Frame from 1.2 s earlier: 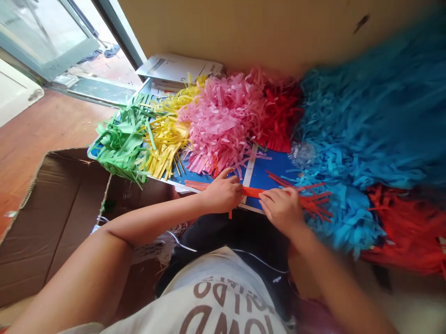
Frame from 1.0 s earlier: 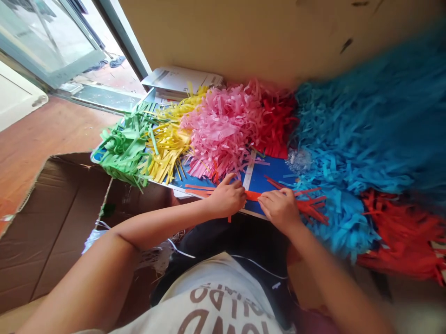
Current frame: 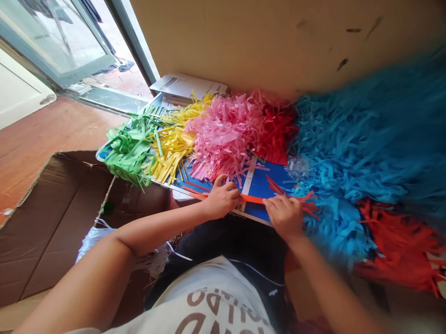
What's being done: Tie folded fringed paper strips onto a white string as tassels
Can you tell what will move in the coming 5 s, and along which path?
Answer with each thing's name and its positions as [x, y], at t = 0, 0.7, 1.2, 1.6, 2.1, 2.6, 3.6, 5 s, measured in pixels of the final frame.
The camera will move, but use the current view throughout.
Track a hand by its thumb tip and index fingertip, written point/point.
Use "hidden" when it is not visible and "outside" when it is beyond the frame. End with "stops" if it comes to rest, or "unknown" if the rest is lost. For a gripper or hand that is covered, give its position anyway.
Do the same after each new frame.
orange fringed paper strip: [254, 199] [250, 201] [249, 200] [247, 201] [249, 200] [249, 202] [247, 201] [234, 264]
left hand: [239, 196]/[239, 199] [236, 196]/[233, 198] [237, 195]/[234, 195] [238, 200]/[240, 201] [243, 198]/[240, 199] [234, 198]/[233, 199] [241, 202]/[241, 201] [246, 241]/[253, 239]
right hand: [267, 202]/[263, 202] [265, 203]/[265, 206] [265, 198]/[268, 203] [258, 203]/[255, 203] [253, 198]/[254, 199] [264, 204]/[263, 207] [259, 200]/[255, 199] [251, 235]/[255, 231]

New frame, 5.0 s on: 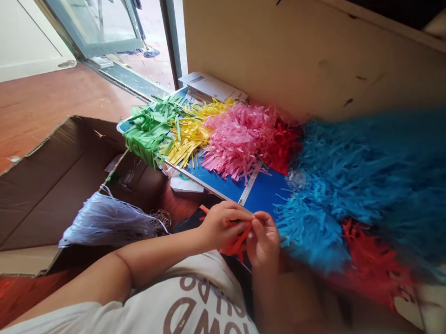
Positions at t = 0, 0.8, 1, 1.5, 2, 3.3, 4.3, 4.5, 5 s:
orange fringed paper strip: [235, 241] [234, 224] [228, 226] [233, 238] [229, 245] [237, 243] [234, 253] [240, 273] [233, 255]
white string: [243, 262] [243, 262] [243, 262] [243, 262] [243, 262] [243, 262] [254, 270] [267, 283] [297, 286]
left hand: [250, 222]/[255, 222] [248, 201]/[243, 206] [248, 204]/[242, 208] [251, 226]/[249, 226] [251, 232]/[250, 230] [253, 242]/[252, 241] [265, 255]/[255, 254] [288, 297]/[275, 294] [260, 244]/[248, 242]
right hand: [254, 220]/[255, 220] [291, 184]/[291, 186] [295, 185]/[294, 186] [256, 229]/[259, 226] [254, 233]/[256, 231] [257, 242]/[254, 241] [283, 285]/[275, 285] [281, 279]/[275, 273] outside

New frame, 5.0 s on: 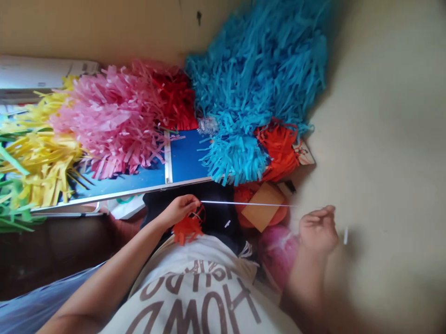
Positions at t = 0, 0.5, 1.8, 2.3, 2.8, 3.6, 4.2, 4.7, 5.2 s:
orange fringed paper strip: [187, 227] [188, 220] [188, 229] [169, 233] [161, 219] [159, 218] [161, 216] [169, 229] [169, 229]
blue fringed paper strip: hidden hidden hidden hidden hidden [238, 156] [240, 144] [241, 130] [205, 151]
white string: [244, 204] [223, 207] [187, 198] hidden hidden [208, 211] stops
left hand: [203, 201]/[199, 206] [192, 203]/[194, 204] [195, 213]/[193, 211] [172, 215]/[177, 213] [195, 218]/[197, 218] [194, 215]/[198, 212] [194, 218]/[197, 216] [190, 176]/[197, 176] unknown
right hand: [325, 213]/[329, 211] [244, 196]/[243, 198] [193, 211]/[194, 207] unknown

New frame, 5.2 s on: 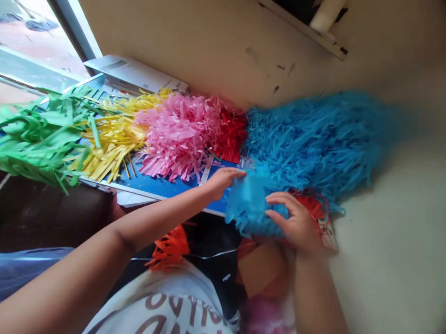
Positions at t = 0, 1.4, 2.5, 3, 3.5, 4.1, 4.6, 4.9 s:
blue fringed paper strip: [251, 199] [208, 202] [215, 200] [217, 199] [218, 199] [219, 199] [221, 198] [222, 197]
right hand: [271, 205]/[269, 202] [236, 190]/[236, 184] [220, 223]/[218, 209] [226, 199]/[226, 202] [229, 198]/[231, 201] [230, 196]/[233, 199] [227, 205]/[225, 205] [227, 201]/[226, 200]

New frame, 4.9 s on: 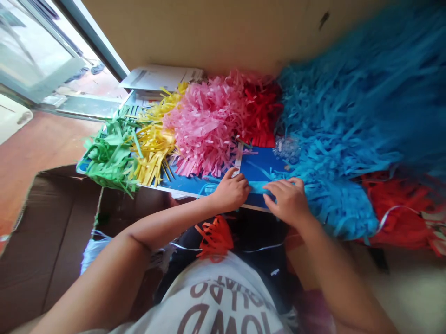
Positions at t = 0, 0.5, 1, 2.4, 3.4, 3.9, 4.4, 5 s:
left hand: [247, 190]/[245, 192] [242, 191]/[238, 192] [239, 186]/[233, 189] [240, 188]/[236, 190] [239, 188]/[234, 189] [248, 191]/[244, 193] [244, 191]/[242, 192] [239, 191]/[236, 192]
right hand: [264, 192]/[262, 191] [267, 194]/[267, 194] [267, 189]/[271, 196] [263, 191]/[262, 195] [268, 188]/[272, 192] [263, 189]/[264, 192] [262, 191]/[258, 193] [267, 191]/[268, 195]

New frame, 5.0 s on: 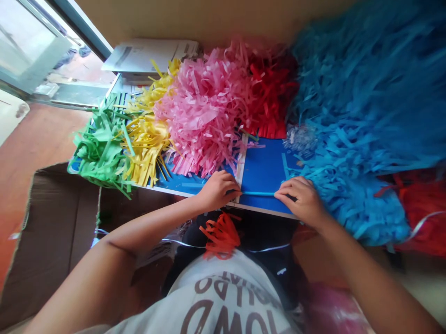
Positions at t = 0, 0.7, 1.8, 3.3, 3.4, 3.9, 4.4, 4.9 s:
blue fringed paper strip: [258, 194] [260, 194] [247, 262] [224, 251] [226, 255] [248, 244] [250, 257] [242, 267]
left hand: [243, 192]/[240, 192] [247, 196]/[254, 195] [254, 228]/[260, 217] [239, 228]/[243, 225] [244, 235]/[249, 230] [252, 248]/[256, 244] [263, 273]/[261, 262] [260, 274]/[254, 258]
right hand: [276, 191]/[277, 196] [271, 192]/[267, 193] [258, 236]/[252, 214] [262, 205]/[264, 200] [258, 225]/[262, 219] [261, 242]/[263, 236] [266, 256]/[263, 253] [266, 262]/[266, 249]

